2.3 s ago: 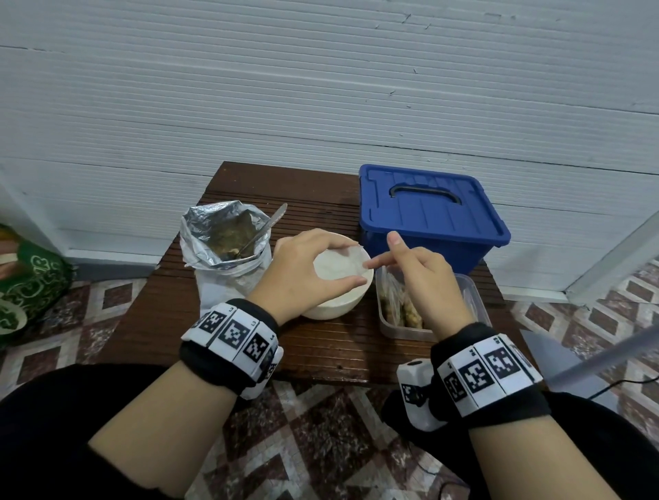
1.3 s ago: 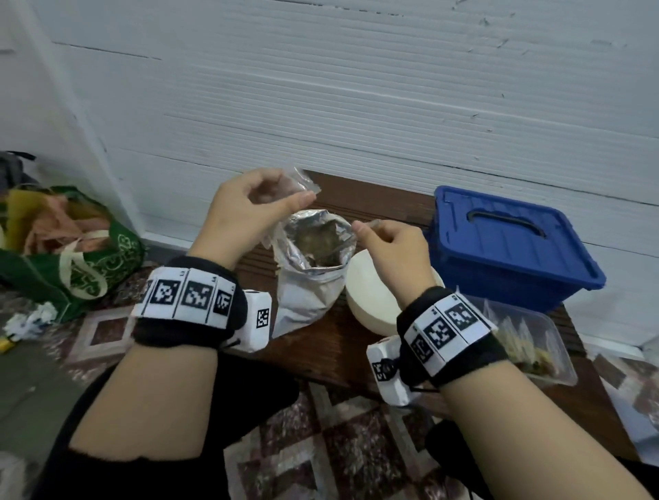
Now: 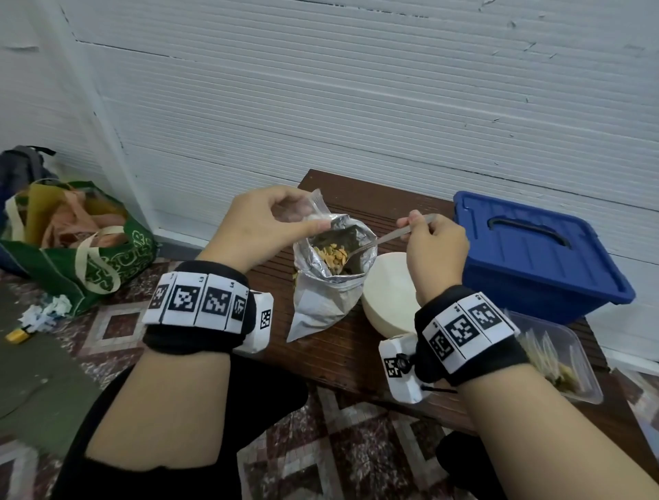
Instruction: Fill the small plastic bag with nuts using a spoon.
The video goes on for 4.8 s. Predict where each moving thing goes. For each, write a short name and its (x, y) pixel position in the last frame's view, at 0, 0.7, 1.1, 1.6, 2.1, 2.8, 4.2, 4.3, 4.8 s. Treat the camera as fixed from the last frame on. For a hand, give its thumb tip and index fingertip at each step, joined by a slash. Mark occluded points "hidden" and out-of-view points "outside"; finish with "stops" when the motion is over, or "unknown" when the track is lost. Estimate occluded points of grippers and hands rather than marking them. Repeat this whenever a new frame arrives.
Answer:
metal spoon: (377, 242) (389, 215) (387, 209) (374, 187) (373, 219) (368, 248) (374, 200) (371, 191) (395, 202)
small clear plastic bag: (307, 213) (322, 234) (326, 232) (325, 217) (310, 216) (314, 215) (327, 228) (326, 225) (306, 208)
left hand: (333, 224)/(318, 205) (345, 255)/(333, 221) (354, 247)/(339, 219) (354, 225)/(334, 217) (337, 219)/(327, 210) (345, 223)/(331, 211) (360, 242)/(343, 228) (355, 239)/(341, 224) (333, 211)/(321, 206)
right hand: (418, 211)/(399, 224) (433, 182)/(409, 195) (429, 177)/(406, 190) (414, 153)/(397, 166) (402, 187)/(385, 198) (390, 216)/(373, 234) (413, 159)/(389, 177) (406, 153)/(386, 172) (438, 160)/(417, 178)

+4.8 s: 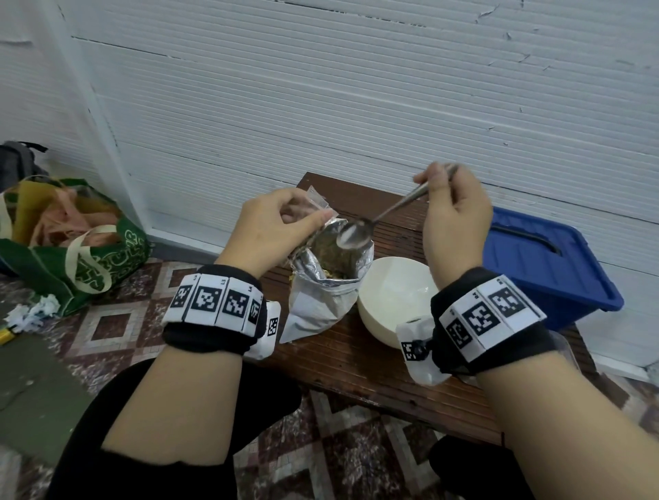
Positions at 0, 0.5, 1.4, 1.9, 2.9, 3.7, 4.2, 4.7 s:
metal spoon: (394, 207) (360, 248) (411, 209) (382, 199) (373, 248) (383, 241) stops
small clear plastic bag: (305, 211) (313, 217) (314, 222) (329, 232) (352, 204) (494, 307) (496, 319) (569, 316)
left hand: (332, 215)/(320, 210) (341, 223)/(323, 209) (337, 233)/(322, 210) (354, 246)/(342, 216) (373, 197)/(369, 189) (513, 326)/(510, 270) (489, 332)/(495, 300) (457, 308)/(451, 284)
right hand: (437, 167)/(416, 184) (363, 228)/(359, 250) (472, 176)/(444, 189) (422, 155)/(398, 174) (386, 226)/(378, 242) (521, 283)/(509, 305) (511, 281)/(499, 307) (581, 296)/(578, 307)

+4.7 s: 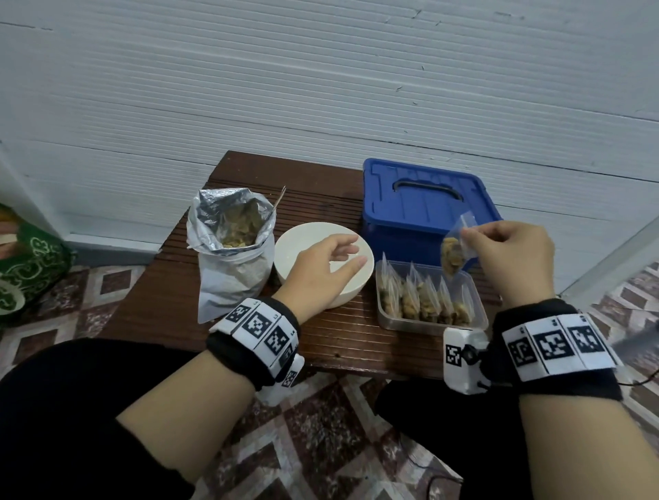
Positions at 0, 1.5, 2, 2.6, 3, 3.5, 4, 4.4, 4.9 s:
small clear plastic bag: hidden hidden (334, 259) (364, 243) (365, 256) (364, 258) (370, 254) (367, 254) (358, 251)
left hand: (362, 258)/(357, 237) (332, 285)/(317, 261) (330, 251)/(329, 253) (364, 247)/(376, 246) (360, 254)/(359, 232) (358, 257)/(363, 228) (348, 264)/(353, 240) (383, 288)/(374, 228) (378, 271)/(367, 234)
right hand: (463, 229)/(461, 239) (407, 239)/(407, 235) (397, 243)/(395, 242) (373, 248)/(370, 250) (374, 250)/(369, 255) (374, 259)/(371, 263) (389, 250)/(385, 256) (385, 250)/(379, 261) (381, 242)/(374, 255)

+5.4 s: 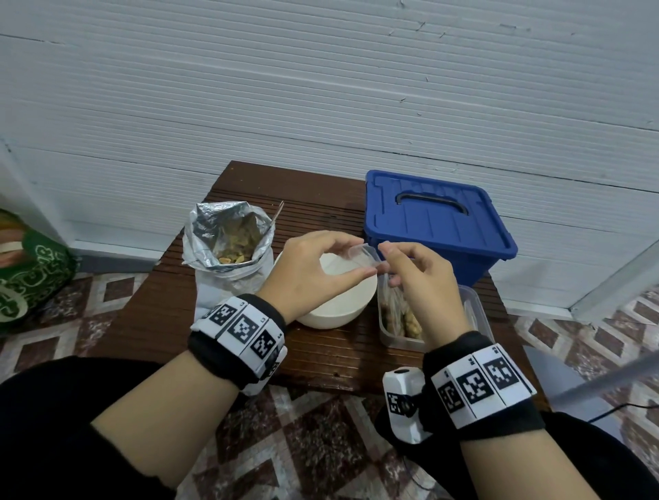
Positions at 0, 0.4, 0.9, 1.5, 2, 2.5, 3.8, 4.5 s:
metal spoon: (275, 218) (267, 218) (257, 219) (258, 232) (279, 221) (294, 191) (261, 191) (267, 228)
small clear plastic bag: (355, 261) (268, 164) (192, 198) (193, 198) (166, 181) (196, 215) (192, 197) (196, 207)
left hand: (374, 274)/(364, 245) (299, 166)/(288, 143) (214, 192)/(214, 196) (215, 192)/(215, 201) (192, 186)/(181, 171) (222, 224)/(212, 197) (202, 185)/(200, 191) (212, 189)/(210, 195)
right hand: (388, 243)/(379, 249) (350, 220)/(333, 232) (258, 207)/(253, 220) (260, 211)/(249, 229) (315, 181)/(295, 195) (339, 150)/(314, 161) (284, 152)/(266, 166) (274, 200)/(259, 220)

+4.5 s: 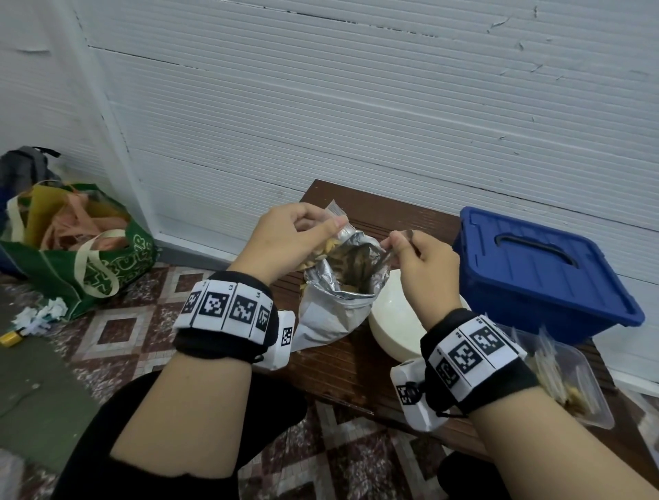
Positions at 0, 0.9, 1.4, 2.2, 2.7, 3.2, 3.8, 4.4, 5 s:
metal spoon: (383, 260) (418, 231) (405, 206) (427, 199) (360, 254) (382, 262) (415, 243) (402, 230) (394, 224)
small clear plastic bag: (326, 232) (317, 217) (340, 235) (326, 220) (326, 231) (326, 233) (321, 228) (340, 247) (340, 247)
left hand: (347, 218)/(338, 222) (341, 225)/(326, 211) (365, 250)/(353, 218) (346, 231)/(328, 203) (351, 238)/(336, 211) (352, 240)/(337, 213) (342, 247)/(331, 216) (360, 268)/(350, 233) (366, 265)/(355, 236)
right hand: (395, 234)/(380, 251) (479, 210)/(453, 217) (459, 161)/(431, 176) (487, 158)/(461, 172) (360, 254)/(361, 272) (407, 232)/(390, 246) (472, 212)/(447, 221) (444, 198)/(421, 209) (437, 191)/(414, 201)

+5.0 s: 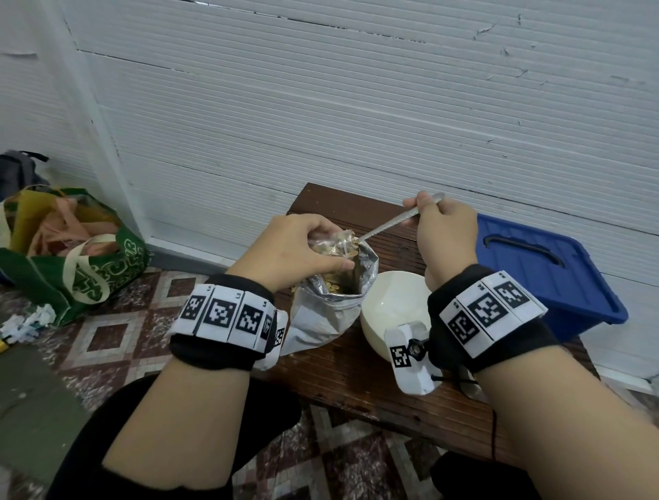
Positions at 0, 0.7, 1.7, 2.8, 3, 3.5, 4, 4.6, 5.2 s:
metal spoon: (384, 227) (407, 181) hidden (369, 258) stops
small clear plastic bag: (332, 249) (320, 230) (384, 233) (505, 323) (499, 326) (590, 331) (566, 373) stops
left hand: (357, 267)/(346, 239) (352, 241)/(332, 218) (407, 226)/(400, 207) (497, 339)/(496, 295) (496, 335)/(496, 300) (474, 318)/(466, 294) (448, 307)/(443, 291) (428, 321)/(423, 298) (418, 348)/(410, 325)
right hand: (425, 193)/(403, 203) (459, 140)/(432, 153) (443, 230)/(414, 247) (530, 293)/(515, 318) (504, 304)/(506, 318) (609, 311)/(608, 323) (569, 350)/(565, 359) (566, 339)/(572, 342) (560, 333)/(562, 338)

